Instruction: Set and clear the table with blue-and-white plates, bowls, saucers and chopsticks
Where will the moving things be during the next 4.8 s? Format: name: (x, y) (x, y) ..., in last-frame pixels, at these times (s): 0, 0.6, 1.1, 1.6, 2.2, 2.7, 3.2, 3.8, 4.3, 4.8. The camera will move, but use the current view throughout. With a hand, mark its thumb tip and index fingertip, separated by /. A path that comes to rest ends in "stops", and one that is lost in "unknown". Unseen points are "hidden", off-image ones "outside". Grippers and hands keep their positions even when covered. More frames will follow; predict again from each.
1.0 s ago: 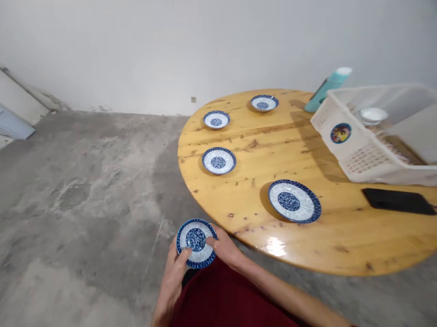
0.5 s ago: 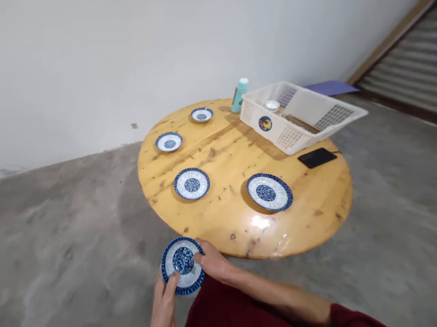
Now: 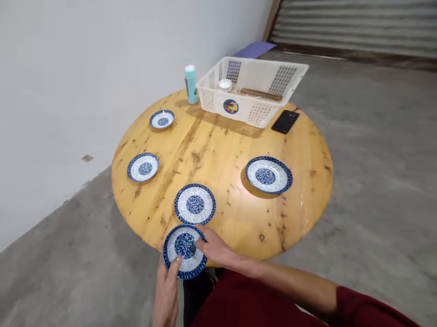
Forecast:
blue-and-white bowl: (185, 250) (203, 189) (207, 157) (198, 147) (197, 144) (195, 143) (198, 131) (274, 159) (274, 170) (273, 169)
left hand: (179, 250)/(175, 238) (191, 188)/(194, 182) (202, 157)/(201, 156) (195, 148)/(196, 145) (193, 145)/(194, 144) (190, 143)/(188, 144) (191, 131)/(190, 127) (257, 152)/(262, 150) (259, 161)/(266, 163) (249, 154)/(253, 155)
right hand: (197, 244)/(187, 235) (206, 193)/(204, 190) (214, 157)/(212, 157) (204, 147)/(202, 147) (202, 144)/(200, 144) (205, 134)/(208, 133) (208, 128)/(209, 125) (291, 155)/(299, 159) (288, 169)/(293, 174) (286, 169)/(290, 176)

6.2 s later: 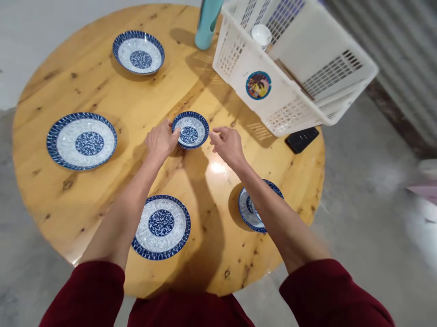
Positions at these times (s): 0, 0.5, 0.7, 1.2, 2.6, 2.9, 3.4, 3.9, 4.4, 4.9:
blue-and-white bowl: (190, 130) (197, 126) (195, 145) (168, 229) (170, 231) (171, 231) (170, 231) (162, 223) stops
left hand: (179, 131)/(174, 128) (176, 127)/(178, 122) (170, 151)/(175, 137) (150, 229)/(159, 215) (148, 232)/(159, 226) (149, 231)/(161, 222) (148, 231)/(160, 222) (83, 245)/(98, 231) outside/(107, 310) outside
right hand: (209, 134)/(210, 136) (212, 136)/(208, 133) (211, 158)/(210, 164) (179, 241)/(184, 244) (178, 249)/(184, 245) (178, 252)/(184, 246) (175, 253)/(182, 247) (185, 261)/(190, 247) outside/(210, 307) outside

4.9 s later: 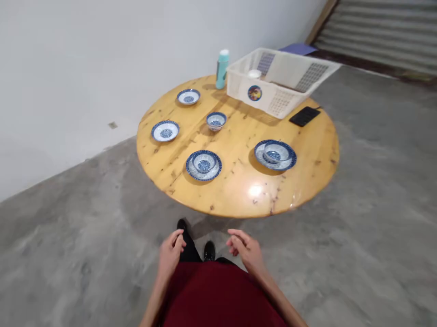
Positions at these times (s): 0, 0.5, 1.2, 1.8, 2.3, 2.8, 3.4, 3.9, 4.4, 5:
blue-and-white bowl: (216, 120) (216, 120) (216, 120) (216, 120) (214, 114) (209, 107) (165, 126) (166, 129) stops
left hand: (185, 235)/(189, 235) (133, 234)/(140, 233) (114, 182)/(122, 184) (136, 140)/(140, 147) unknown
right hand: (232, 235)/(229, 233) (180, 215)/(180, 213) (140, 188)/(141, 187) unknown

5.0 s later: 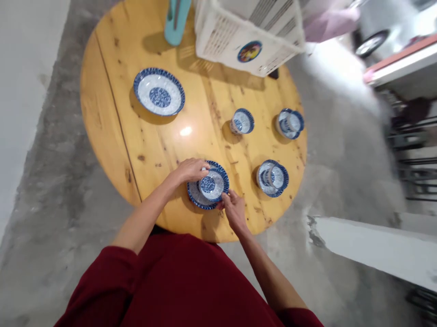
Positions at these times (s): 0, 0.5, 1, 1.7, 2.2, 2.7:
blue-and-white bowl: (242, 122) (242, 122) (246, 118) (201, 132) (156, 89) (155, 92)
left hand: (206, 173)/(209, 174) (201, 160)/(202, 159) (192, 176)/(187, 173) (185, 125)/(185, 134) (145, 79)/(147, 89) (146, 84)/(149, 88)
right hand: (222, 192)/(222, 197) (250, 170)/(243, 175) (244, 127)/(242, 129) (208, 142)/(206, 144) (171, 102)/(170, 101) (168, 102)/(168, 103)

